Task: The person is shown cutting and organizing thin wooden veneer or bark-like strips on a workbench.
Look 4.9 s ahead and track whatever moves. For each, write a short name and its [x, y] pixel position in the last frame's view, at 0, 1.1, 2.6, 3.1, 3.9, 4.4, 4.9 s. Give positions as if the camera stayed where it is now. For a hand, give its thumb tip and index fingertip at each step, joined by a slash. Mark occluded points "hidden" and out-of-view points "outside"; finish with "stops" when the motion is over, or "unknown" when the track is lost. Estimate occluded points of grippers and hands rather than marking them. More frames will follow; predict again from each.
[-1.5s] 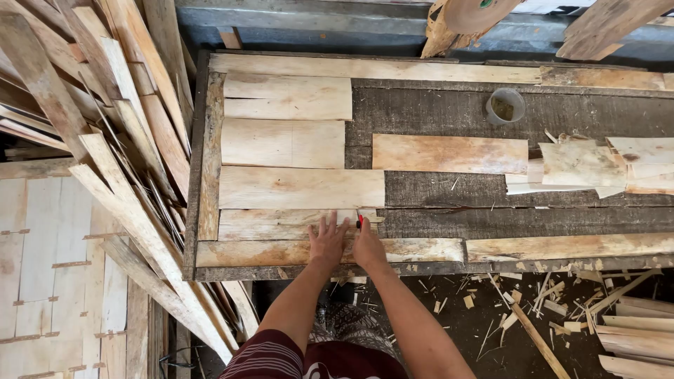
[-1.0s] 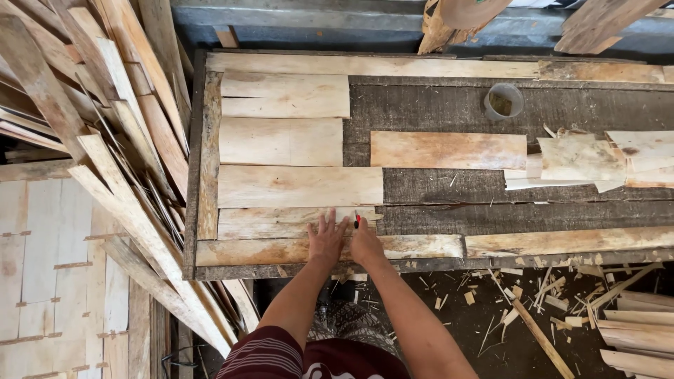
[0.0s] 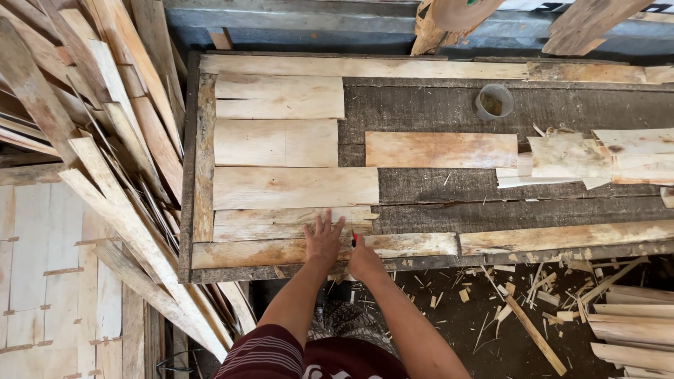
red utility knife: [354, 240] [356, 220] [354, 221] [354, 231] [355, 243] [360, 244] [402, 221]
right hand: [355, 255]/[363, 236] [355, 233]/[363, 216] [352, 235]/[361, 217] [351, 248]/[363, 227] [358, 256]/[364, 240] [362, 252]/[365, 246] [400, 228]/[402, 230]

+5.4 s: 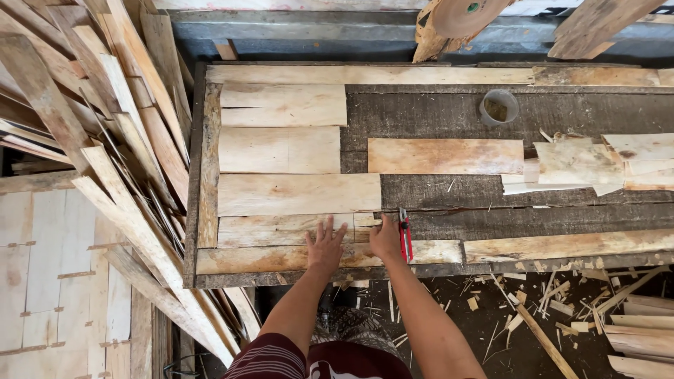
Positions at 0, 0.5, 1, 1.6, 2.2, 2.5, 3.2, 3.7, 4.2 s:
small veneer offcut: [364, 226] [363, 225] [361, 235] [365, 219] [365, 253] [358, 307] hidden hidden hidden
left hand: [343, 248]/[345, 223] [343, 248]/[345, 222] [343, 248]/[345, 222] [341, 247]/[343, 221] [334, 248]/[342, 222] [331, 246]/[339, 221] [339, 251]/[333, 227] [336, 247]/[326, 225] [330, 238]/[328, 233]
right hand: [375, 227]/[384, 213] [364, 231]/[378, 215] [365, 228]/[363, 227] [373, 212]/[381, 210] [369, 241]/[367, 234] [358, 279]/[354, 274] [364, 258]/[365, 237] [358, 264]/[366, 240] [360, 247]/[368, 234]

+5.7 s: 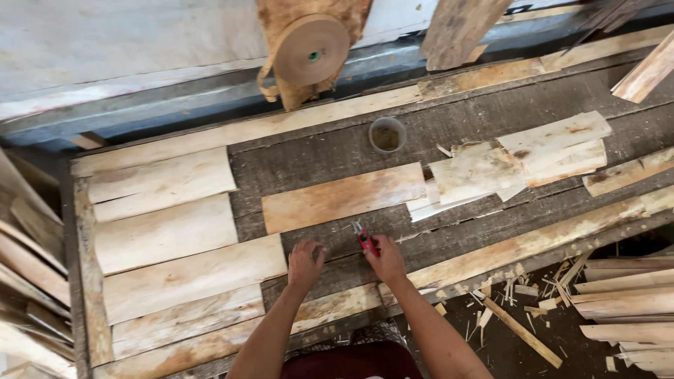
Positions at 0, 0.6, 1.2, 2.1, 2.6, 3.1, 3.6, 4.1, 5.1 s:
red utility knife: [366, 241] [372, 262] [376, 255] stops
clear plastic cup: [386, 135] [386, 135] [386, 135] [386, 135] [390, 140] [390, 217] [410, 258] stops
long pale veneer strip with a knot and split end: [487, 173] [493, 169] [429, 203] [395, 208] [394, 208] [388, 201] [392, 207] [394, 212] [354, 209]
left hand: [323, 251]/[321, 248] [367, 236]/[362, 232] [361, 219]/[360, 218] [326, 221]/[318, 219] [323, 212]/[319, 207] [326, 219]/[318, 213] [308, 235]/[304, 230] [324, 228]/[325, 235] [286, 231]/[289, 228]
right hand: [366, 251]/[375, 238] [449, 200]/[448, 201] [385, 248]/[385, 259] [410, 178]/[419, 164] [398, 153]/[395, 154] [403, 206]/[390, 204] [410, 235]/[408, 237] [430, 202]/[432, 191] [429, 210]/[451, 199]

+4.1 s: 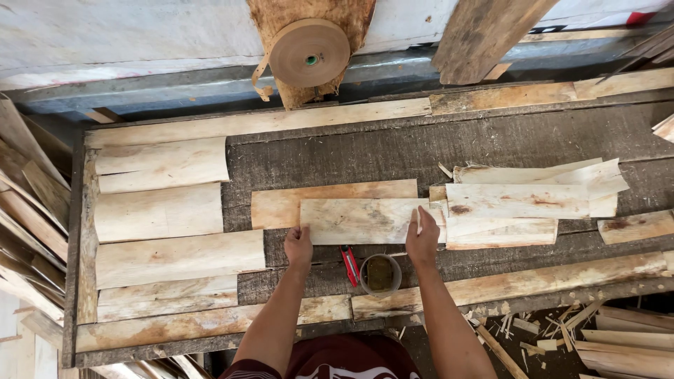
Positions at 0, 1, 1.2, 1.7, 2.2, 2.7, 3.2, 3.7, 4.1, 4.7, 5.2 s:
long pale veneer strip with a knot and split end: [379, 221] [338, 211] [321, 205] [345, 181] [346, 156] [337, 146] [334, 146] stops
left hand: [307, 225]/[308, 232] [268, 222]/[273, 219] [246, 228]/[250, 227] [272, 201]/[276, 202] [288, 187]/[276, 181] [295, 186]/[281, 169] [298, 188]/[284, 168] stops
right hand: [414, 218]/[420, 207] [413, 226]/[438, 218] [407, 221]/[419, 224] [386, 195]/[386, 196] [387, 172]/[387, 175] [379, 161]/[378, 162] [376, 160]/[376, 165] stops

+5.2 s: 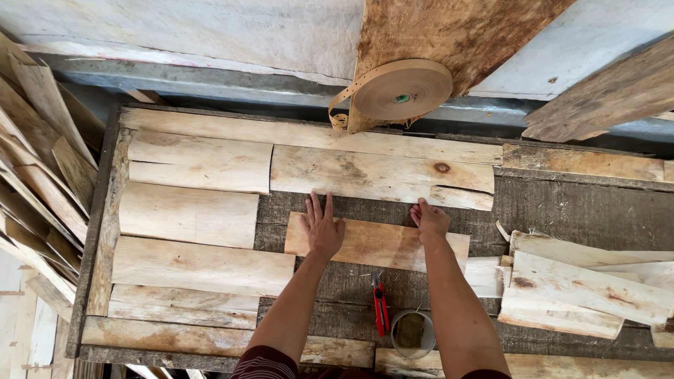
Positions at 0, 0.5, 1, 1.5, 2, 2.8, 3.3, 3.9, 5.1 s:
orange-brown veneer strip: [377, 242] [377, 242] [377, 242] [377, 242] [377, 242] [376, 240] [374, 237] [374, 264] [373, 273]
white veneer strip with reddish-brown stains: [593, 286] [593, 286] [593, 286] [593, 286] [593, 286] [593, 286] [593, 286] [593, 286] [575, 288]
left hand: [343, 219]/[327, 193] [341, 218]/[327, 192] [341, 218]/[326, 193] [341, 218]/[327, 194] [339, 220]/[329, 197] [341, 240]/[339, 220] [348, 254]/[344, 224] [360, 261]/[353, 234] [475, 275]/[469, 264]
right hand: [421, 200]/[423, 207] [420, 200]/[422, 207] [423, 201]/[423, 206] [425, 201]/[422, 206] [423, 200]/[421, 204] [370, 269]/[370, 226] [369, 263]/[368, 222] [373, 291]/[371, 246] [500, 292]/[526, 266]

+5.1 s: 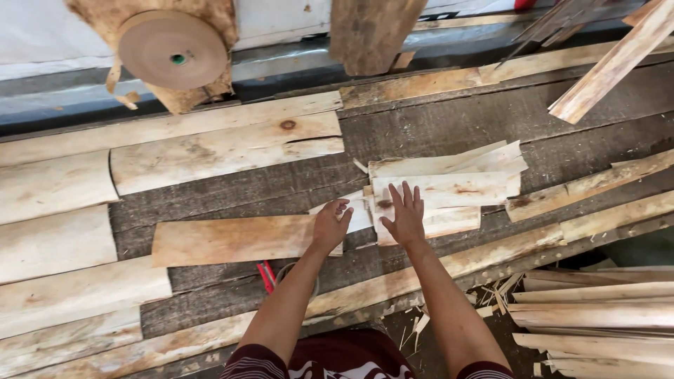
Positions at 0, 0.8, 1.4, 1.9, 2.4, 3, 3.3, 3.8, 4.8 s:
white veneer strip with reddish-brown stains: [440, 191] [448, 193] [444, 219] [445, 223] [458, 223] stops
wide cream veneer sheet with a frayed end: [437, 166] [437, 166] [437, 166] [427, 168] [437, 138] [400, 148] [349, 187] [265, 205] [239, 218]
left hand: [352, 209]/[347, 202] [371, 210]/[360, 197] [372, 197]/[366, 188] [357, 186]/[356, 186] [317, 191]/[316, 187] [313, 194]/[321, 205] [298, 192]/[304, 193] [236, 217]/[237, 222] [216, 237]/[224, 247]
right hand: [382, 218]/[393, 185] [383, 221]/[393, 185] [390, 195]/[396, 190] [393, 190]/[402, 196] [411, 179]/[405, 178] [403, 182]/[409, 172] [385, 185]/[383, 186] [299, 193]/[308, 179] [271, 273]/[284, 254]

